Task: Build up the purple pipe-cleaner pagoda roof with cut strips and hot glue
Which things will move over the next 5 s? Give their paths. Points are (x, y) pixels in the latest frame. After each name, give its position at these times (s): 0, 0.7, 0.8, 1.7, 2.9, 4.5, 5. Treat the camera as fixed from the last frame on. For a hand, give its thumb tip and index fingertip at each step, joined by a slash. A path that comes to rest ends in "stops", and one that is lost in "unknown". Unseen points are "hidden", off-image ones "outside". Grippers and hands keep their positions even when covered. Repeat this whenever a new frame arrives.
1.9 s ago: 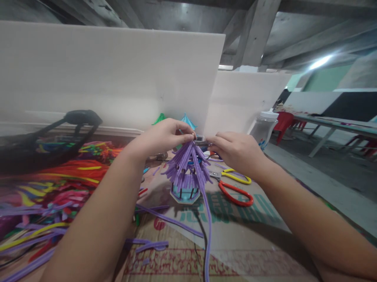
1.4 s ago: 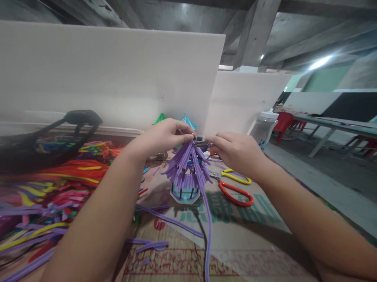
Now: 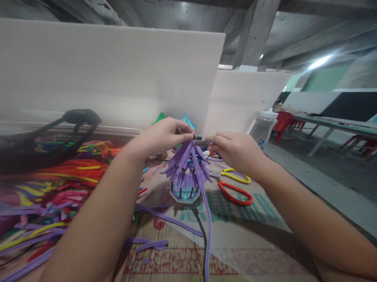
purple pipe-cleaner pagoda: (186, 170) (187, 170) (187, 170) (187, 170) (187, 170) (186, 165) (187, 155)
red and yellow scissors: (226, 181) (226, 181) (226, 181) (226, 181) (226, 181) (241, 170) (261, 169)
long purple pipe cleaner: (209, 213) (209, 213) (209, 213) (210, 213) (210, 213) (205, 222) (207, 212)
left hand: (195, 137)/(192, 142) (195, 138)/(193, 142) (195, 138)/(193, 142) (195, 138)/(193, 142) (196, 138)/(193, 143) (191, 133)/(190, 136) (189, 121)/(188, 126)
right hand: (211, 146)/(207, 142) (212, 145)/(207, 142) (212, 145)/(207, 142) (211, 145)/(207, 142) (211, 145)/(207, 143) (238, 174)/(233, 164) (273, 182)/(246, 170)

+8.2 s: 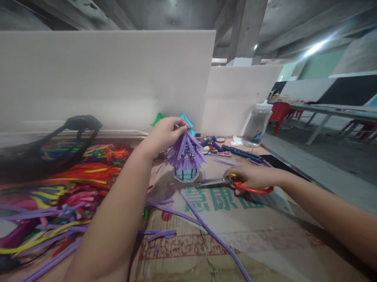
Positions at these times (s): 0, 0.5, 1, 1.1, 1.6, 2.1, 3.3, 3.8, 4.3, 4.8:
long purple pipe cleaner: (214, 233) (214, 233) (214, 233) (214, 233) (214, 233) (228, 226) (226, 192) stops
right hand: (236, 190)/(227, 183) (245, 189)/(228, 182) unknown

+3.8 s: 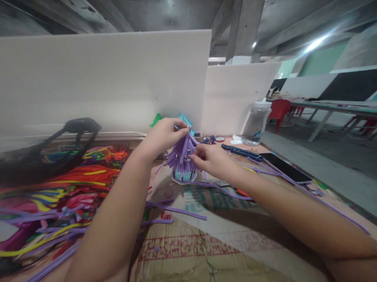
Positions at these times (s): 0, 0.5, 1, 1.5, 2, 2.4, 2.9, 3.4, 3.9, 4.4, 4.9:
short purple pipe-cleaner strip: (191, 146) (192, 144) (193, 143) (207, 133) (205, 130) (201, 134) (198, 137) (200, 138) (200, 140) (193, 143) (186, 146)
left hand: (189, 129)/(188, 133) (189, 130)/(188, 134) (187, 130)/(186, 130) (201, 139)/(201, 143) (202, 134)/(202, 136) (204, 133)/(201, 137) (199, 130)/(195, 135) (201, 133)/(198, 136) (200, 133)/(198, 137) (185, 118)/(184, 120) (186, 130)/(185, 132)
right hand: (193, 157)/(197, 162) (193, 155)/(196, 160) (197, 157)/(202, 160) (209, 132)/(209, 141) (204, 135)/(204, 140) (199, 141)/(200, 144) (199, 145)/(200, 150) (200, 143)/(199, 147) (200, 145)/(201, 149) (197, 150)/(204, 159) (190, 155)/(193, 159)

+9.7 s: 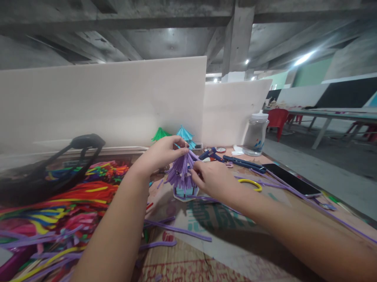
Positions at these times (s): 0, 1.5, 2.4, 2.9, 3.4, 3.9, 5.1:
blue hot glue gun: (209, 154) (209, 154) (209, 154) (209, 154) (209, 154) (209, 154) (226, 137)
right hand: (192, 171)/(196, 175) (192, 172)/(193, 181) (191, 175)/(202, 177) (191, 176)/(201, 178) (190, 178)/(198, 178) (216, 203)/(220, 205) (219, 144)/(218, 146)

